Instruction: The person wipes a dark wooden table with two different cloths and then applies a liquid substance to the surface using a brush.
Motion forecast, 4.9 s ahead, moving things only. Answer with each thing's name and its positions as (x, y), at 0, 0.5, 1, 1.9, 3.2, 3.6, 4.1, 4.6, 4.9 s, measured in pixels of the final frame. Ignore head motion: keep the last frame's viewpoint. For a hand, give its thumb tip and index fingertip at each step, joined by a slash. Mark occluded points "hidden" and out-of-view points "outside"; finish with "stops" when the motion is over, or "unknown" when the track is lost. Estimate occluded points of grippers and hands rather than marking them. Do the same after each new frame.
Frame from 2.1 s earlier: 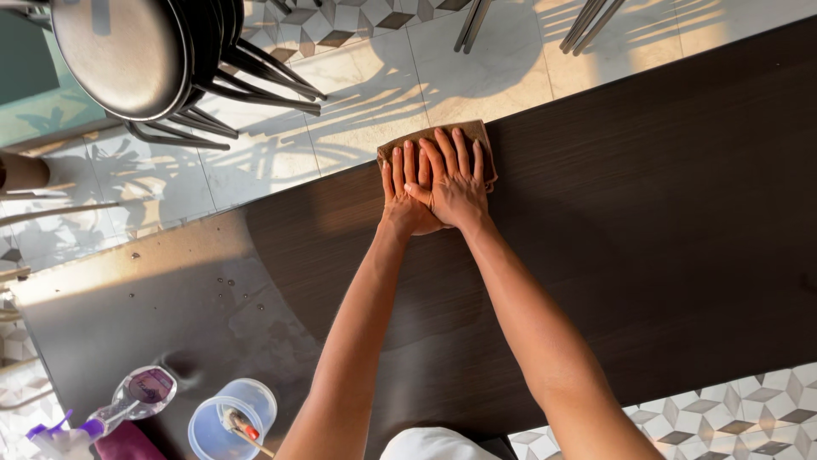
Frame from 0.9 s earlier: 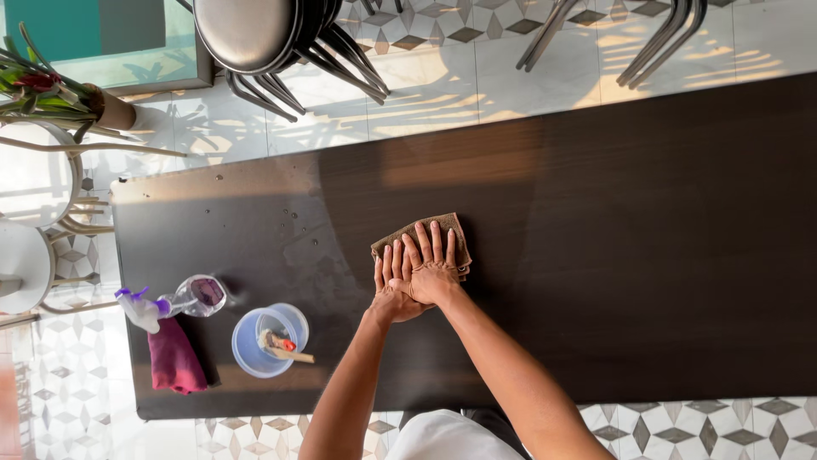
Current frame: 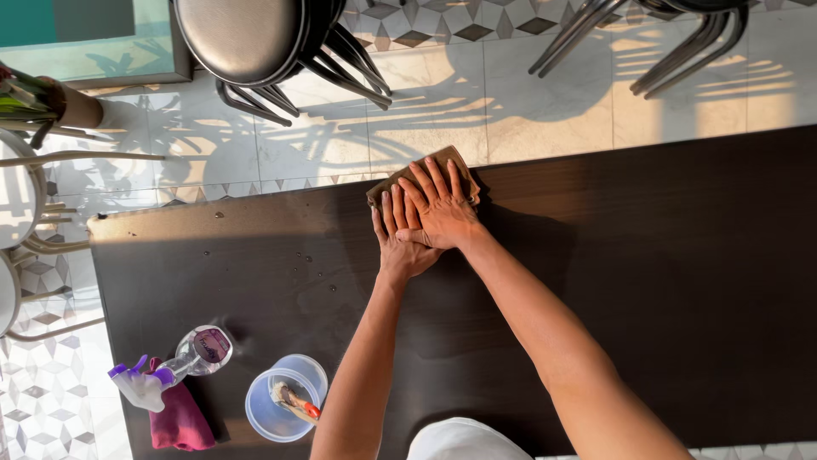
brown cloth: (424, 188) (429, 257) (414, 245) (482, 266) (526, 167) (522, 192) (496, 298) (502, 324) outside
left hand: (449, 234)/(408, 187) (448, 304)/(414, 259) (430, 286)/(398, 247) (483, 307)/(466, 252) (527, 219)/(516, 150) (521, 239)/(509, 182) (478, 309)/(458, 279) (466, 332)/(455, 314) outside/(432, 451)
right hand: (395, 235)/(403, 174) (401, 304)/(412, 247) (385, 289)/(391, 232) (450, 290)/(473, 246) (484, 186)/(517, 141) (478, 219)/(513, 170) (525, 400)/(532, 365) (603, 451)/(596, 423) (572, 438)/(563, 403)

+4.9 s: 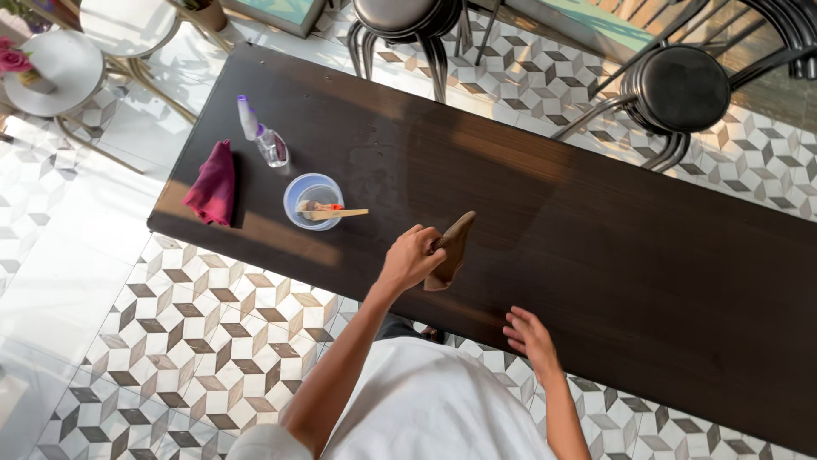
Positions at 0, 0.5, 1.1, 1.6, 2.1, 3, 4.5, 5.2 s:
brown cloth: (449, 252) (289, 258) (208, 190) (242, 137) (346, 147) (333, 147) stops
clear spray bottle with purple nozzle: (264, 137) (264, 137) (297, 148) (369, 121) (472, 280) (485, 270) (493, 281) (497, 282)
left hand: (440, 252)/(438, 243) (288, 263)/(290, 260) (222, 219)/(220, 221) (251, 162)/(251, 165) (320, 171)/(314, 166) (360, 303)/(334, 275) (365, 303)/(344, 274) (369, 303)/(346, 276)
right hand: (517, 320)/(514, 310) (409, 206)/(405, 196) (291, 168)/(302, 128) (368, 134)/(395, 104) (483, 279)/(498, 260) (475, 268)/(479, 261) (483, 279)/(485, 279) (483, 279)/(492, 263)

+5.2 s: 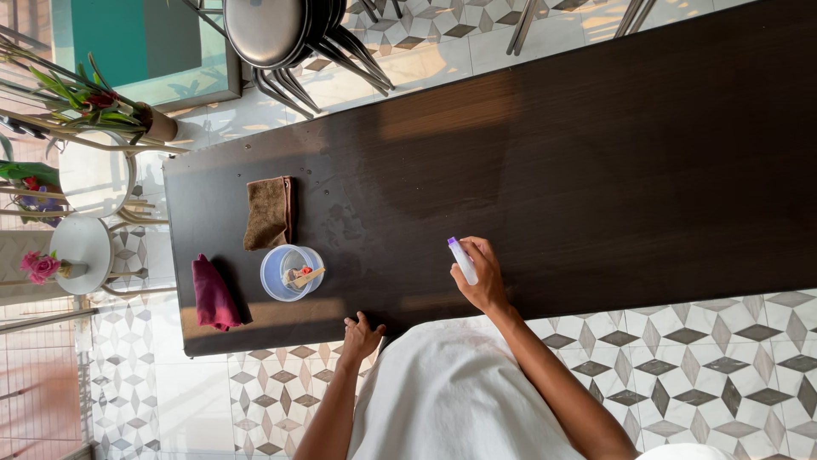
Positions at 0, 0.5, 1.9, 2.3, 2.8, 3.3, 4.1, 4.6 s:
clear spray bottle with purple nozzle: (466, 263) (463, 260) (475, 245) (476, 248) (460, 262) (457, 263) (462, 255) (466, 243)
right hand: (453, 265)/(456, 244) (457, 261)/(458, 260) (467, 246)/(470, 237) (468, 248)/(471, 244) (449, 259)/(450, 251) (443, 265)/(444, 251) (455, 255)/(456, 241) (457, 238)/(460, 236)

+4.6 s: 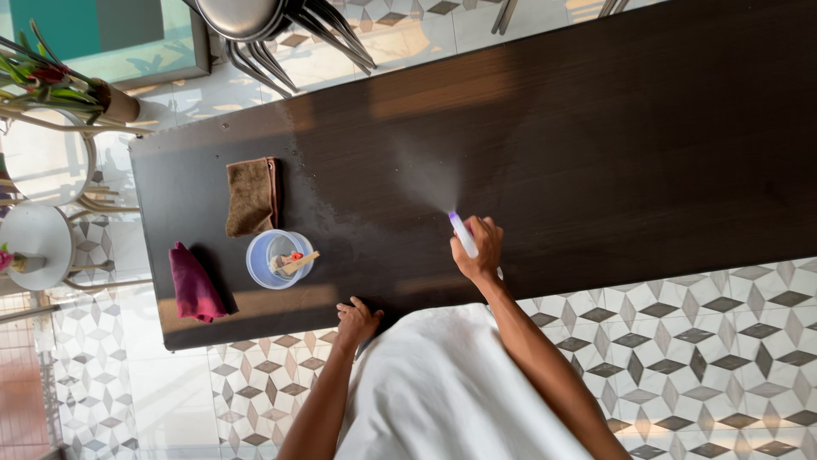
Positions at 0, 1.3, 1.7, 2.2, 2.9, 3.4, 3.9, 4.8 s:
magenta cloth: (194, 285) (194, 285) (209, 303) (81, 294) (401, 292) (457, 209) (435, 178) (389, 176)
clear spray bottle with purple nozzle: (466, 239) (264, 310) (275, 309) (259, 298) stops
left hand: (384, 309)/(349, 294) (243, 316)/(214, 326) (220, 310)/(216, 314) (106, 293)/(109, 291) (325, 343)/(314, 304) outside (207, 432)/(196, 348) (399, 211)/(375, 202)
right hand: (455, 234)/(458, 232) (251, 335)/(249, 312) (271, 322)/(267, 294) (343, 331)/(346, 307) (441, 293)/(446, 276) (485, 198)/(495, 158) (450, 197)/(434, 170) (393, 219)/(377, 196)

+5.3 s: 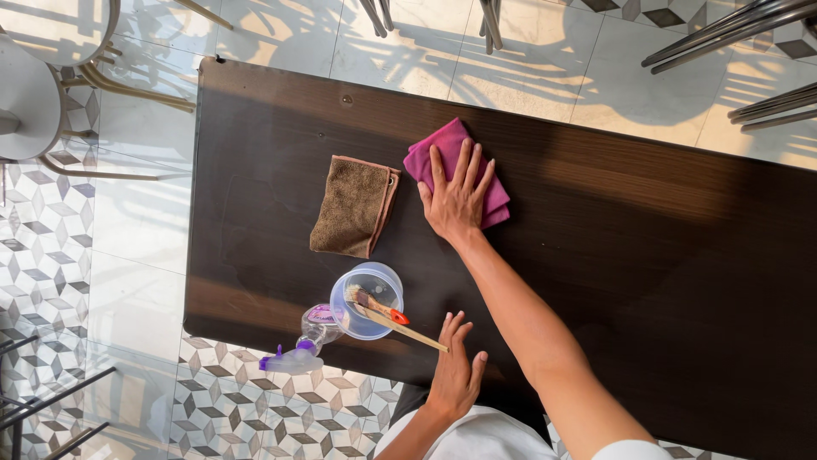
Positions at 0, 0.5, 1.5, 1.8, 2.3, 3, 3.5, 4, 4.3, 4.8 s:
magenta cloth: (456, 174) (479, 152) (662, 238) (591, 286) (535, 311) (480, 206) (469, 147) (475, 197) (497, 259) (554, 305)
left hand: (482, 352)/(468, 324) (500, 359)/(490, 324) (616, 349)/(613, 302) (613, 318)/(605, 272) (533, 327)/(518, 298) (490, 202)/(447, 179) (484, 145)/(437, 113) (495, 188)/(440, 166) (523, 258)/(468, 231) (563, 308)/(535, 274)
right hand: (419, 184)/(434, 145) (445, 167)/(461, 126) (622, 240)/(663, 211) (544, 300)/(587, 266) (534, 330)/(541, 302) (460, 228)/(466, 181) (448, 160)/(455, 113) (458, 211)/(458, 168) (483, 274)/(486, 235) (553, 312)/(559, 282)

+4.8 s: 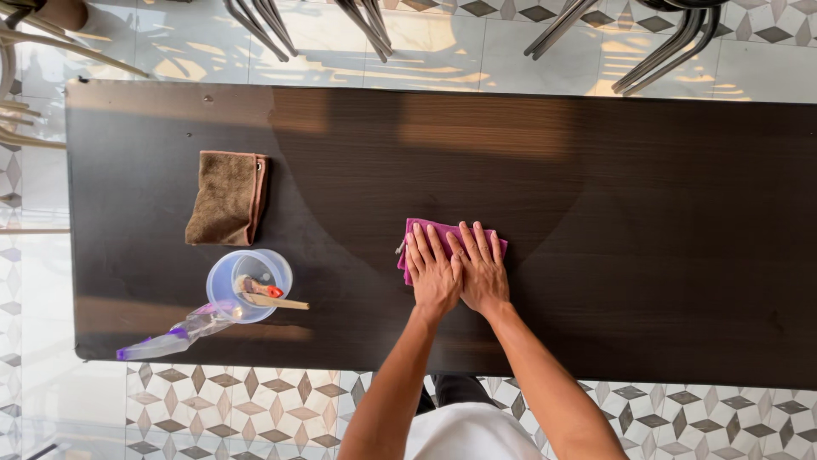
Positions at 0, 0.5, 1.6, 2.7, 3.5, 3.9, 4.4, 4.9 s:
magenta cloth: (453, 254) (471, 191) (536, 183) (366, 209) (323, 128) (338, 124) (415, 224) (469, 237)
left hand: (458, 254)/(429, 228) (479, 193)/(448, 165) (550, 201)/(531, 161) (375, 209)/(342, 188) (336, 124)/(296, 103) (356, 138)/(324, 103) (434, 238)/(403, 200) (494, 243)/(453, 212)
right hand: (452, 260)/(450, 230) (469, 197)/(477, 161) (525, 195)/(547, 162) (358, 216)/(357, 180) (317, 132)/(313, 94) (333, 139)/(344, 105) (410, 235)/(424, 205) (470, 244)/(476, 212)

